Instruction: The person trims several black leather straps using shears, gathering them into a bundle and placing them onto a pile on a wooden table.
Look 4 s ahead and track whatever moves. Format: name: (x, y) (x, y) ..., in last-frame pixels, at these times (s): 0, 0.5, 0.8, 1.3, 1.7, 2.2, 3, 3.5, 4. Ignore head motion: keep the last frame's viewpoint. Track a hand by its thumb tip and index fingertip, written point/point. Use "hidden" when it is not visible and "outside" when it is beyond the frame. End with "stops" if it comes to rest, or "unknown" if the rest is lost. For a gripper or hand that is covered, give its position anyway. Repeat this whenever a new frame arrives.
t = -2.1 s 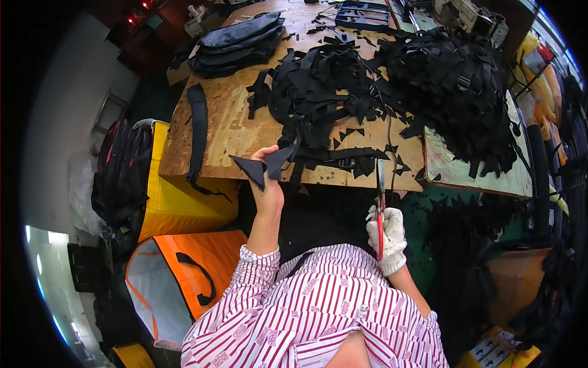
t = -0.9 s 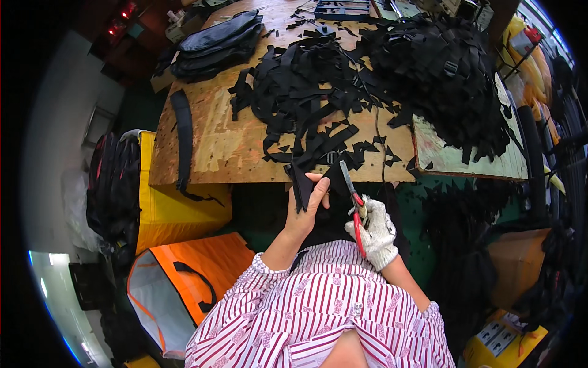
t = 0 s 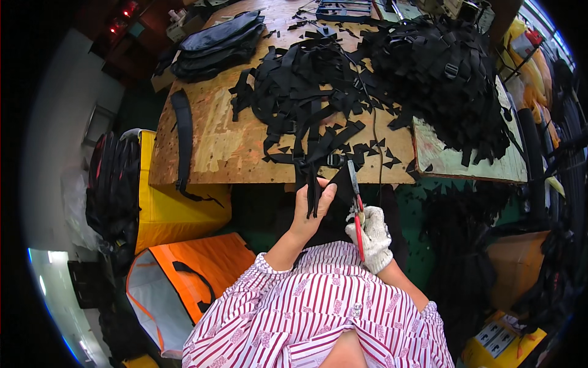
red-handled shears: (357, 201) (358, 200) (355, 201) (383, 190) (382, 191) (376, 193) (375, 191) (378, 186) (361, 170)
bundle of black straps: (312, 190) (313, 191) (309, 191) (301, 192) (190, 166) (259, 147) (311, 121) (293, 144) (323, 196)
left hand: (334, 186)/(332, 189) (335, 189)/(332, 193) (329, 187)/(327, 191) (311, 175)/(309, 167) (178, 144)/(183, 142) (276, 134)/(281, 136) (311, 118)/(308, 107) (312, 144)/(320, 141) (342, 201)/(342, 198)
right hand: (347, 226)/(361, 211) (349, 224)/(360, 212) (348, 225)/(357, 214) (372, 212)/(371, 205) (372, 210)/(374, 206) (365, 213)/(371, 207) (364, 210)/(371, 206) (360, 203)/(365, 199) (343, 185)/(348, 183)

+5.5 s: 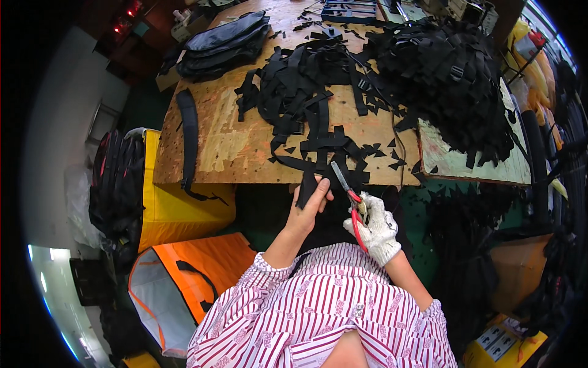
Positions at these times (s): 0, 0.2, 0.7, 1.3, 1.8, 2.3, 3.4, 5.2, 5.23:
red-handled shears: (352, 198) (355, 196) (357, 195) (378, 189) (378, 189) (382, 189) (370, 197) (350, 206) (350, 206)
bundle of black straps: (308, 187) (314, 189) (320, 196) (297, 192) (317, 187) (324, 187) (320, 193) (302, 194) (303, 195)
left hand: (326, 178)/(327, 186) (332, 182)/(331, 196) (337, 190)/(331, 203) (322, 195)/(316, 189) (334, 179)/(335, 173) (336, 173)/(335, 166) (327, 185)/(337, 190) (321, 187)/(318, 191) (323, 189)/(320, 194)
right hand: (350, 221)/(367, 195) (350, 220)/(367, 196) (348, 221)/(365, 199) (363, 207)/(376, 202) (364, 207)/(377, 202) (365, 205)/(378, 200) (353, 215)/(368, 199) (345, 233)/(363, 203) (344, 233)/(363, 202)

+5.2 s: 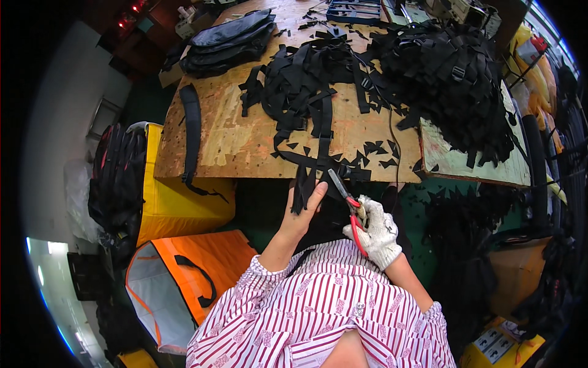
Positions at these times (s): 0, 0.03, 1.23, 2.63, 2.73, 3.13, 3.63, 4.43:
red-handled shears: (351, 202) (351, 202) (353, 204) (353, 204) (353, 204) (352, 203) (366, 190) (371, 184)
bundle of black straps: (303, 189) (305, 190) (315, 200) (308, 194) (308, 195) (310, 195) (322, 201) (301, 190)
left hand: (322, 182)/(319, 187) (325, 184)/(321, 189) (334, 194)/(326, 208) (328, 191)/(324, 199) (330, 193)/(324, 200) (329, 193)/(326, 196) (341, 203)/(335, 197) (324, 187)/(321, 180)
right hand: (345, 229)/(364, 199) (345, 229)/(364, 199) (348, 227)/(363, 208) (352, 224)/(353, 216) (352, 227)/(355, 214) (350, 230)/(360, 215) (348, 215)/(362, 201) (349, 208)/(364, 191)

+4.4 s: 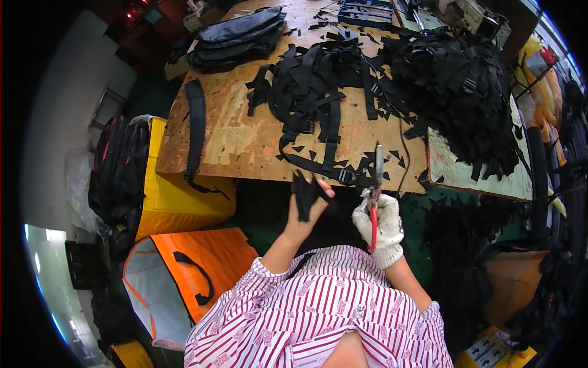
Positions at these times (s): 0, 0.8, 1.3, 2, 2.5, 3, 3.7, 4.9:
red-handled shears: (376, 191) (379, 198) (384, 184) (401, 178) (403, 181) (390, 193) (367, 194) (385, 191)
bundle of black straps: (306, 194) (310, 116) (306, 158) (328, 186) (350, 168) (289, 139) (317, 173) (321, 186)
left hand: (329, 192)/(326, 185) (315, 115)/(308, 115) (328, 155)/(330, 162) (343, 175)/(344, 168) (347, 167)/(357, 152) (314, 128)/(314, 130) (340, 166)/(340, 167) (342, 181)/(342, 182)
right hand: (353, 214)/(369, 198) (361, 218)/(378, 208) (359, 203)/(367, 198) (377, 196)/(396, 181) (377, 197)/(391, 183) (367, 211)/(387, 197) (356, 219)/(374, 197) (368, 208)/(381, 202)

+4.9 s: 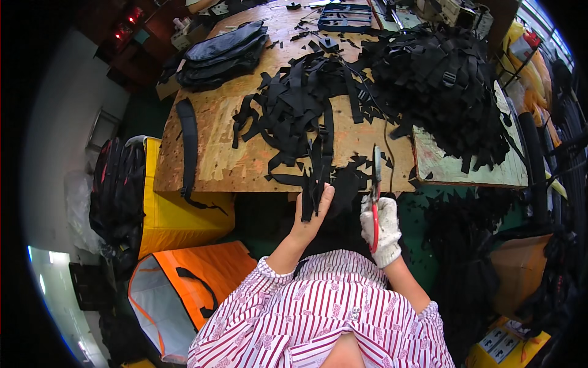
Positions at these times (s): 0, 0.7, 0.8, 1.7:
bundle of black straps: (311, 194) (231, 169) (201, 167) (258, 118)
left hand: (331, 187)/(331, 188) (256, 156)/(249, 140) (225, 149)/(216, 134) (252, 104)/(252, 98)

